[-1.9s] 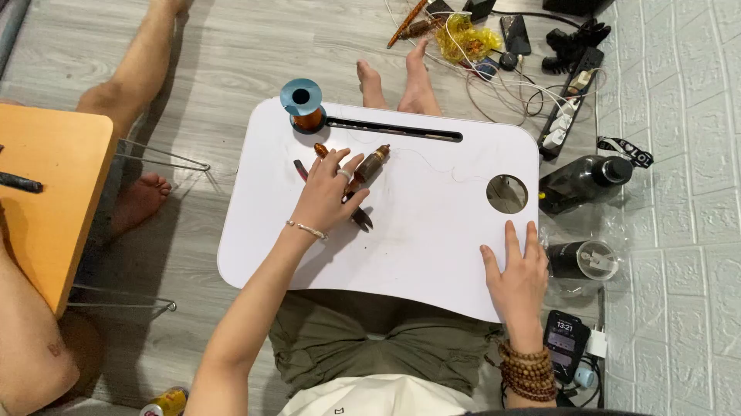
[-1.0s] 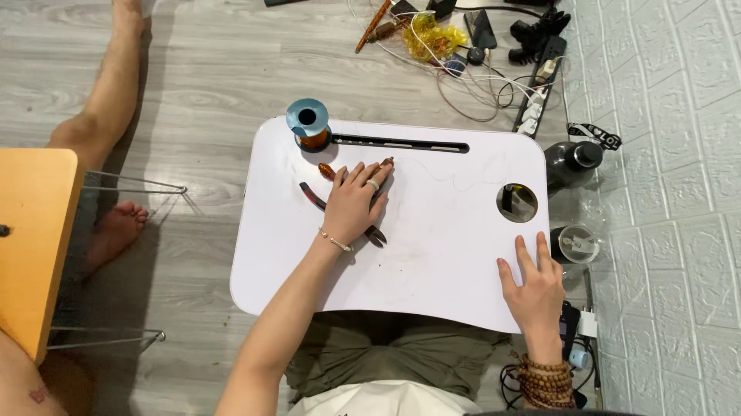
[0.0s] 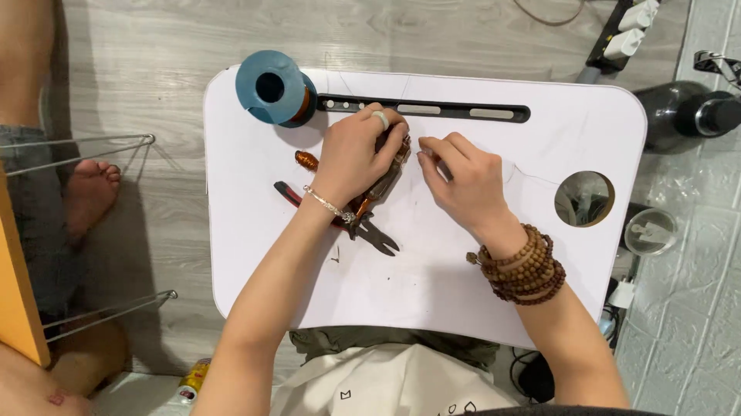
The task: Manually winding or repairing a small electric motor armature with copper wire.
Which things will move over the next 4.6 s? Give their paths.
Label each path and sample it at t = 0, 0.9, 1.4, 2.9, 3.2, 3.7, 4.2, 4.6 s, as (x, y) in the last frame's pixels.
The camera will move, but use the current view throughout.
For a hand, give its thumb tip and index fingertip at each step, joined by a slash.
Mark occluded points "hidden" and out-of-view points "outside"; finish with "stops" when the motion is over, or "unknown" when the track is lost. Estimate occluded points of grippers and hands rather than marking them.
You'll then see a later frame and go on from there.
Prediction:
small copper-wound motor armature: (386, 176) (388, 144) (392, 157) (395, 166) (387, 162) (387, 166) stops
thin loose copper wire strand: (509, 169) (503, 173) (497, 178) (470, 141) (465, 146) (463, 150) stops
left hand: (402, 129)/(400, 130) (406, 141)/(398, 127) (401, 140)/(412, 145) (418, 176)/(421, 159) (406, 174)/(405, 145) (404, 177)/(406, 152) (400, 173)/(408, 155) (406, 176)/(408, 167)
right hand: (421, 155)/(422, 144) (423, 155)/(424, 152) (416, 176)/(414, 171) (486, 132)/(486, 134) (481, 136)/(482, 141) (482, 136)/(482, 138) (479, 138)/(480, 141) (474, 139)/(475, 144)

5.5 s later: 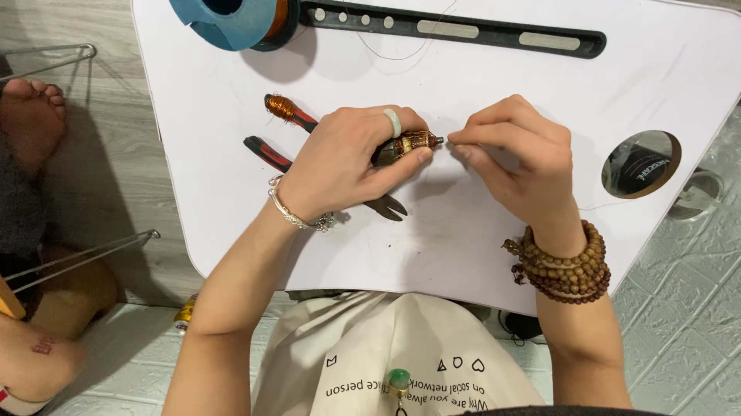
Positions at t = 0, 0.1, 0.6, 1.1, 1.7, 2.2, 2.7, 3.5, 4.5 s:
small copper-wound motor armature: (391, 150) (391, 150) (387, 142) (387, 135) (388, 131) stops
thin loose copper wire strand: (452, 143) (450, 139) (440, 133) (435, 134) (433, 132) (432, 137) (431, 138) (425, 136) (449, 119)
left hand: (430, 155)/(421, 138) (427, 155)/(421, 141) (424, 149)/(422, 128) (411, 138)/(419, 112) (412, 128)/(420, 95) (403, 128)/(421, 105) (405, 126)/(423, 110) (409, 128)/(427, 107) (407, 132)/(424, 103)
right hand: (456, 140)/(458, 134) (456, 134)/(458, 127) (441, 134)/(444, 131) (443, 138)/(445, 136) (440, 143)/(437, 139) (440, 149)/(438, 146) (439, 148)/(437, 145) (429, 147)/(426, 140) (467, 127)/(464, 120)

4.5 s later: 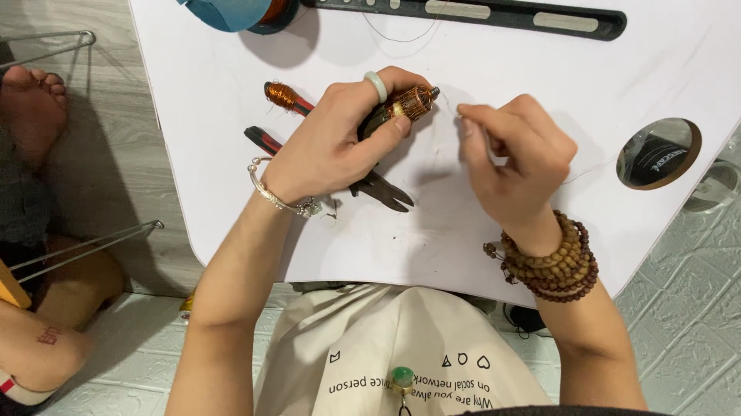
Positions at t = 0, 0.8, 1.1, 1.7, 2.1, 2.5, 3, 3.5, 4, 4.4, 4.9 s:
small copper-wound motor armature: (383, 118) (395, 122) (396, 124) (397, 126) (403, 124) (401, 117) (390, 110) (370, 86) (359, 87) (342, 77) (354, 83)
thin loose copper wire strand: (452, 107) (483, 97) (484, 96) (489, 94) (500, 93) (519, 114) (501, 112) (512, 104) (512, 88) (513, 82) (506, 78)
left hand: (407, 122)/(424, 91) (401, 123)/(435, 99) (400, 121)/(437, 97) (404, 119)/(441, 99) (405, 107)/(442, 87) (398, 100)/(435, 79) (410, 111)/(429, 80) (395, 83)/(409, 46) (362, 61)/(397, 29) (322, 35)/outside (354, 53)/(377, 8)
right hand: (470, 115)/(467, 109) (516, 84)/(515, 82) (517, 81)/(513, 80) (521, 83)/(518, 82) (533, 84)/(528, 80) (554, 104)/(552, 101) (556, 96)/(553, 95) (579, 93)/(574, 89) (576, 69)/(572, 77) (581, 67)/(576, 79) (571, 66)/(570, 76)

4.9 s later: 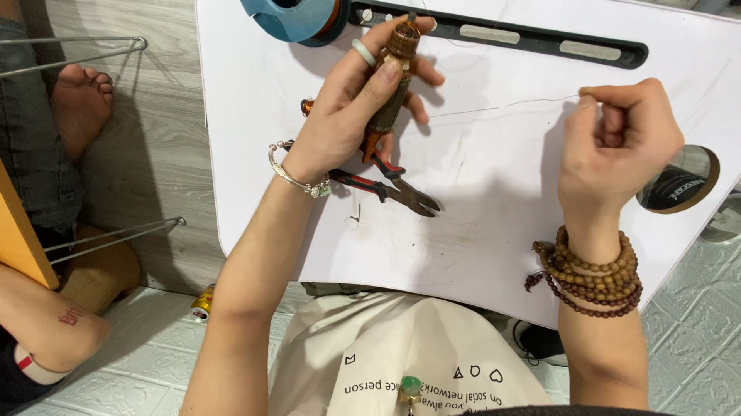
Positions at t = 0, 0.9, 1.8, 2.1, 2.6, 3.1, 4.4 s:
small copper-wound motor armature: (389, 95) (426, 141) (433, 149) (434, 139) (437, 131) (433, 125) (423, 132)
thin loose copper wire strand: (527, 102) (575, 155) (591, 198) (445, 176) (434, 194) (473, 198) (384, 249)
left hand: (393, 68)/(417, 30) (432, 148)/(470, 109) (443, 189)/(458, 123) (438, 119)/(467, 94) (433, 133)/(457, 83) (420, 135)/(459, 75) (424, 109)/(468, 95)
right hand: (589, 94)/(588, 103) (471, 132)/(459, 122) (460, 161)/(457, 154) (454, 179)/(451, 170) (442, 197)/(438, 190) (490, 203)/(489, 197) (390, 277)/(387, 270)

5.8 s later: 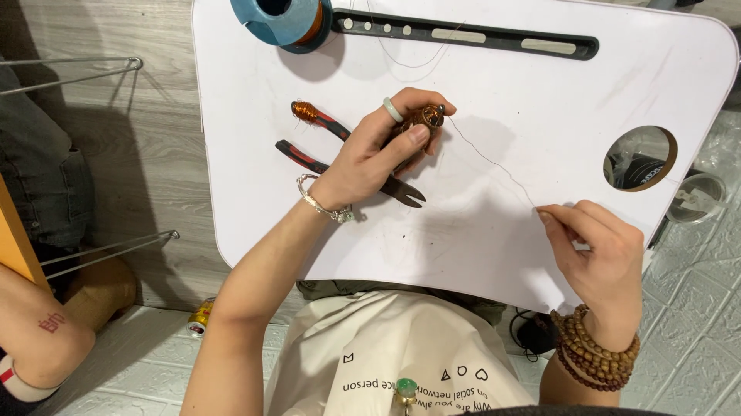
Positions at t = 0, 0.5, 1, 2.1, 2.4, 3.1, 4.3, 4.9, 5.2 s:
small copper-wound motor armature: (411, 131) (414, 149) (419, 162) (415, 147) (419, 148) (420, 145) (410, 147) (407, 152) (405, 156)
thin loose copper wire strand: (515, 181) (464, 216) (479, 140) (454, 146) (456, 145) (457, 144) (441, 152) (441, 155) (436, 158)
left hand: (425, 130)/(450, 114) (438, 154)/(454, 131) (449, 165)/(464, 139) (438, 145)/(452, 120) (431, 153)/(457, 112) (431, 142)/(458, 113) (422, 143)/(437, 130) (423, 154)/(437, 126) (416, 156)/(429, 124)
right hand: (544, 215)/(542, 208) (491, 183)/(518, 133) (489, 139)/(488, 136) (460, 158)/(461, 148) (458, 161)/(459, 149) (456, 159)/(456, 149) (447, 164)/(444, 156) stops

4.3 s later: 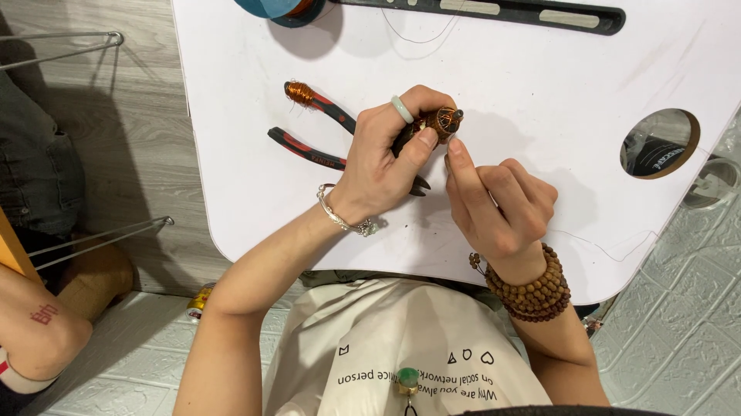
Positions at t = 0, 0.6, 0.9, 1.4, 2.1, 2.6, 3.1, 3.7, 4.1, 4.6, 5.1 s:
small copper-wound motor armature: (418, 133) (415, 138) (412, 144) (411, 144) (408, 135) (407, 136) (409, 129) (411, 129) (408, 128) (411, 125) (403, 125)
thin loose copper wire strand: (452, 138) (452, 141) (446, 144) (445, 145) (444, 140) (442, 136) (440, 136) (437, 137) (432, 136) (427, 130) (419, 132)
left hand: (432, 129)/(448, 113) (432, 141)/(448, 109) (425, 143)/(439, 107) (422, 144)/(442, 107) (425, 142)/(442, 111) (423, 141)/(442, 108) (432, 131)/(450, 106) (431, 134)/(450, 114) (426, 131)/(447, 108) (418, 111)/(438, 86) (407, 101)/(430, 78)
right hand: (458, 151)/(455, 144) (459, 153)/(456, 145) (454, 152)/(451, 146) (450, 154)/(447, 149) (448, 149)/(449, 141) (446, 149)/(443, 140) (456, 153)/(444, 141) (457, 154)/(444, 143) (457, 159)/(434, 139) (450, 157)/(428, 136) (440, 162)/(418, 136)

